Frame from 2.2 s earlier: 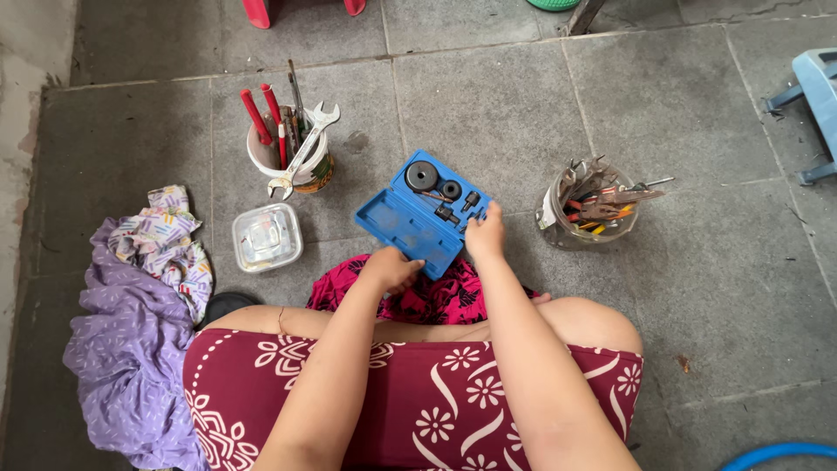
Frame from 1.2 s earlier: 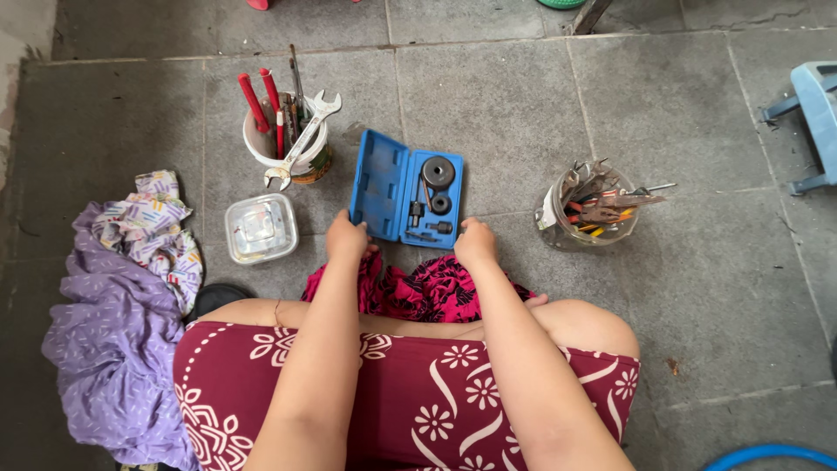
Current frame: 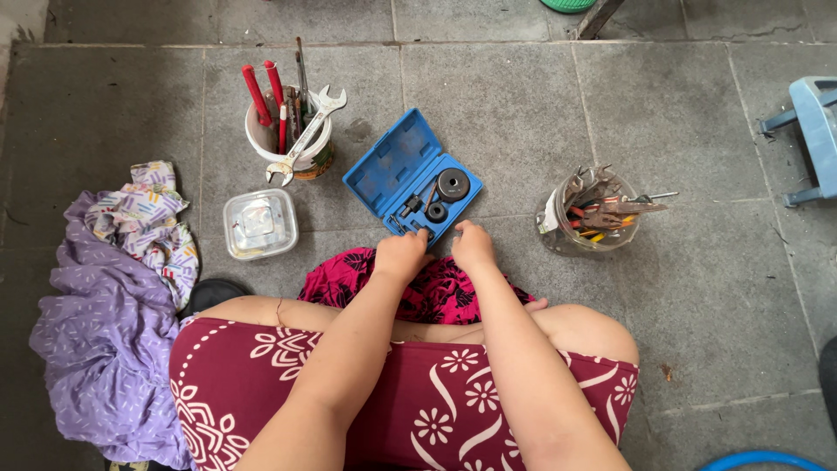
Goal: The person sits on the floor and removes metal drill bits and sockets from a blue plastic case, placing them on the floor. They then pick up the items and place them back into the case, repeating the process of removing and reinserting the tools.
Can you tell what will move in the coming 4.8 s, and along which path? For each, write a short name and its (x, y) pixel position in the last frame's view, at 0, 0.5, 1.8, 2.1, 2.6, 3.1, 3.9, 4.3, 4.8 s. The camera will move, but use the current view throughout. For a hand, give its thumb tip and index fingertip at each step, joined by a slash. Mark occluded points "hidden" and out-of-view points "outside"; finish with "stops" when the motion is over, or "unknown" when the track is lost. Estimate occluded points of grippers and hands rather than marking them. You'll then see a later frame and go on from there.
blue plastic tool case: (412, 181) (415, 164) stops
largest dark hole saw: (452, 184) (452, 184) (452, 184) (452, 184) (452, 184) (452, 184) (416, 198) stops
left hand: (427, 260)/(415, 243) (390, 233)/(391, 228) (414, 246)/(424, 213) (419, 227)/(427, 209) (419, 223)/(420, 224) (431, 255)/(414, 239) (412, 267)/(396, 253) stops
right hand: (457, 238)/(459, 228) (453, 239)/(456, 228) (446, 238)/(449, 224) (445, 241)/(451, 226) (444, 241)/(451, 225) (448, 239)/(453, 223) (470, 200)/(458, 193) (461, 200)/(450, 194) (460, 199)/(453, 194)

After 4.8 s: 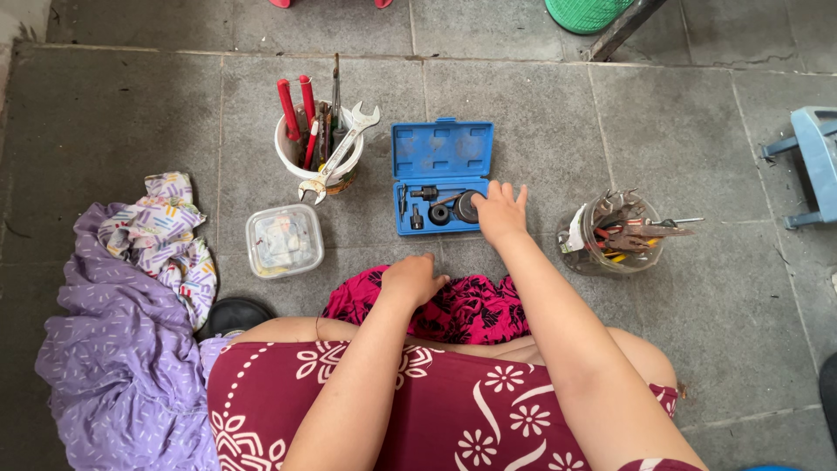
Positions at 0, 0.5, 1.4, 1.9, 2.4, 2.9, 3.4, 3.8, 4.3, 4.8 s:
largest dark hole saw: (469, 207) (469, 203) (493, 193) (520, 228) stops
large dark hole saw: hidden hidden (471, 207) (471, 207) (471, 207) (471, 207) (473, 205) (472, 206) (482, 198) (498, 244)
right hand: (483, 211)/(476, 206) (463, 217)/(475, 203) (486, 208)/(509, 185) (511, 241)/(535, 218) (499, 242)/(512, 224) (460, 319)/(460, 316) (467, 218)/(487, 200) (461, 219)/(484, 199) (472, 209)/(495, 193) (495, 257)/(511, 239)

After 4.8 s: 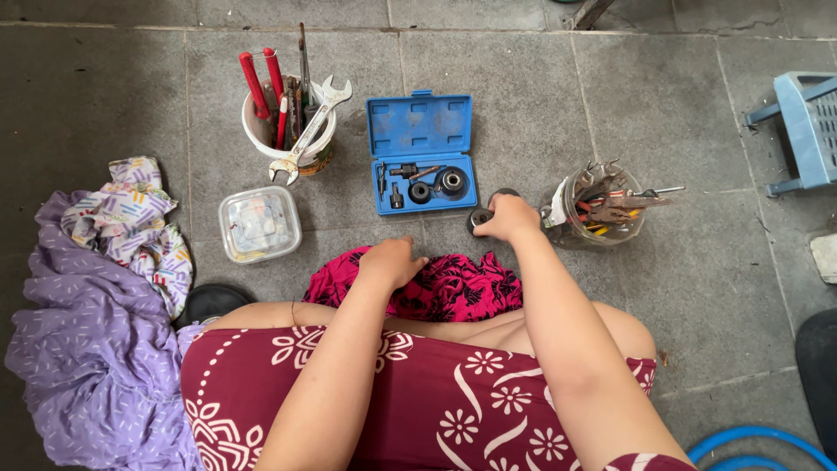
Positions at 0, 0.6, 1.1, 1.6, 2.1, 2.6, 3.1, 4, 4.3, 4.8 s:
large dark hole saw: (481, 220) (477, 218) hidden hidden hidden hidden (476, 199) stops
medium hole saw with shiny ring: (451, 181) (451, 181) (449, 179) (449, 178) (456, 202) (458, 223) (454, 210) stops
medium black hole saw: hidden hidden hidden hidden (450, 178) (450, 178) (450, 178) (438, 171) (448, 164) (433, 221)
left hand: (425, 261)/(407, 245) (425, 261)/(407, 246) (426, 259)/(406, 244) (423, 259)/(404, 244) (422, 259)/(403, 245) (421, 269)/(404, 251) (419, 213)/(409, 197) (431, 180)/(421, 162) (442, 173)/(434, 150) (426, 229)/(421, 206)
right hand: (478, 234)/(495, 215) (471, 233)/(493, 199) (445, 193)/(460, 171) (443, 190)/(458, 170) (457, 218)/(460, 197) (467, 238)/(459, 212) (556, 172)/(552, 169) (572, 133)/(561, 130) (571, 134)/(562, 134) (558, 147)/(550, 146)

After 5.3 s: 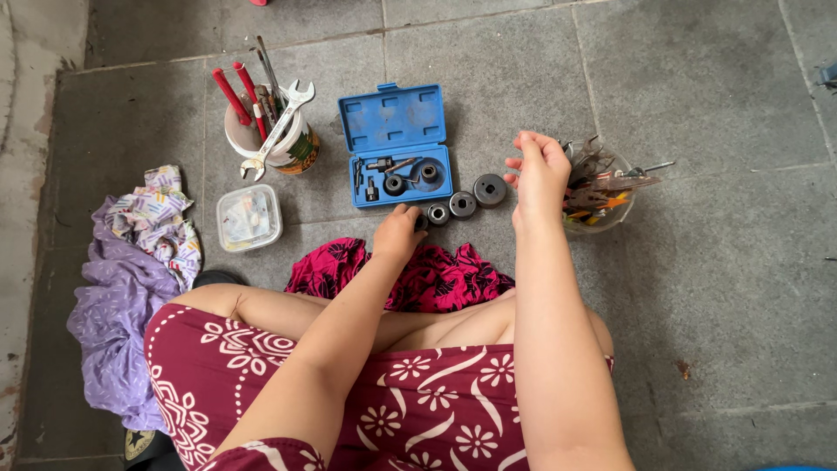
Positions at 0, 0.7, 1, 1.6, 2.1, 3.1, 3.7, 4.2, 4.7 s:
medium black hole saw: (418, 222) (436, 216) stops
small black hole saw: (429, 171) (429, 171) (425, 167) (426, 165) (459, 151) (475, 166) stops
smallest black hole saw: hidden hidden hidden hidden hidden hidden (424, 170) (452, 162) (461, 170)
left hand: (422, 235)/(417, 215) (434, 205)/(423, 191) (425, 178)/(416, 158) (430, 173)/(422, 155) (461, 163)/(459, 143) (450, 160)/(445, 147) (422, 183)/(418, 166) (448, 174)/(444, 161) (455, 182)/(454, 169)
right hand: (524, 136)/(520, 136) (526, 128)/(520, 127) stops

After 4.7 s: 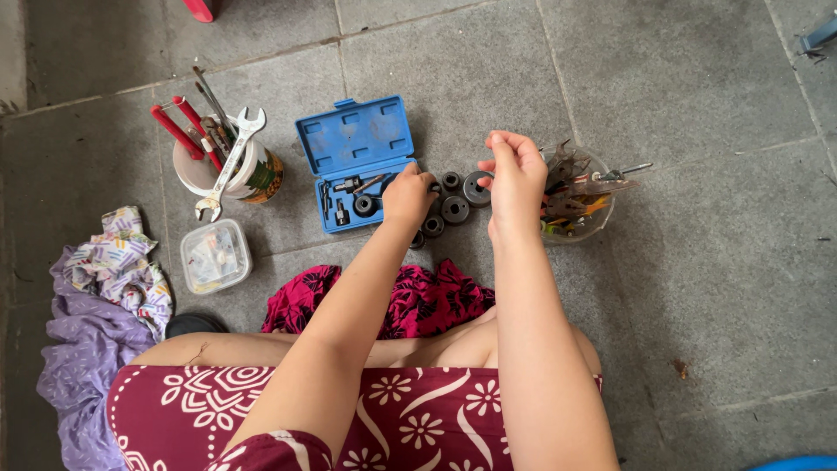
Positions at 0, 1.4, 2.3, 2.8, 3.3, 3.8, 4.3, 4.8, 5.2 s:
left hand: (434, 197)/(432, 183) (383, 201)/(385, 199) (429, 175)/(423, 171) (441, 177)/(436, 174) (416, 133)/(400, 117) (537, 256)/(549, 182) (259, 203)/(388, 179) (381, 413)/(386, 290) (345, 255)/(290, 158)
right hand: (498, 138)/(491, 136) (493, 140)/(488, 139) (496, 138)/(489, 137) (495, 138)/(490, 137) (498, 138)/(489, 135) (520, 170)/(440, 149) (295, 345)/(312, 220) (436, 243)/(269, 210) (329, 283)/(297, 189)

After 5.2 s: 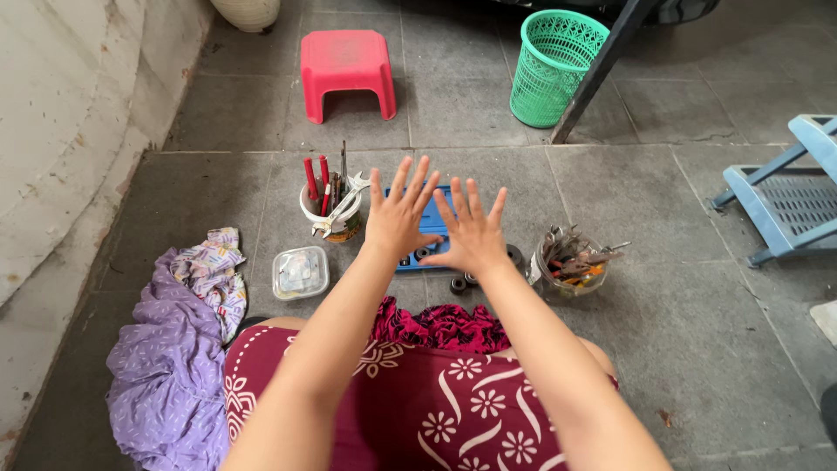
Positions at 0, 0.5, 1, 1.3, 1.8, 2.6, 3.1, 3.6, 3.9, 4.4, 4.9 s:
left hand: (437, 243)/(436, 168) (408, 216)/(409, 218) (400, 225)/(440, 217) (441, 262)/(472, 283) (427, 239)/(474, 231) (369, 235)/(353, 225) (392, 281)/(389, 273) (404, 278)/(397, 267) stops
right hand: (420, 263)/(437, 185) (468, 220)/(468, 223) (447, 239)/(423, 227) (444, 262)/(413, 272) (452, 221)/(423, 219) (500, 243)/(505, 215) (442, 250)/(442, 238) (425, 244)/(430, 240) (425, 246)/(431, 242) (428, 251)/(434, 245) (434, 248)/(442, 231)

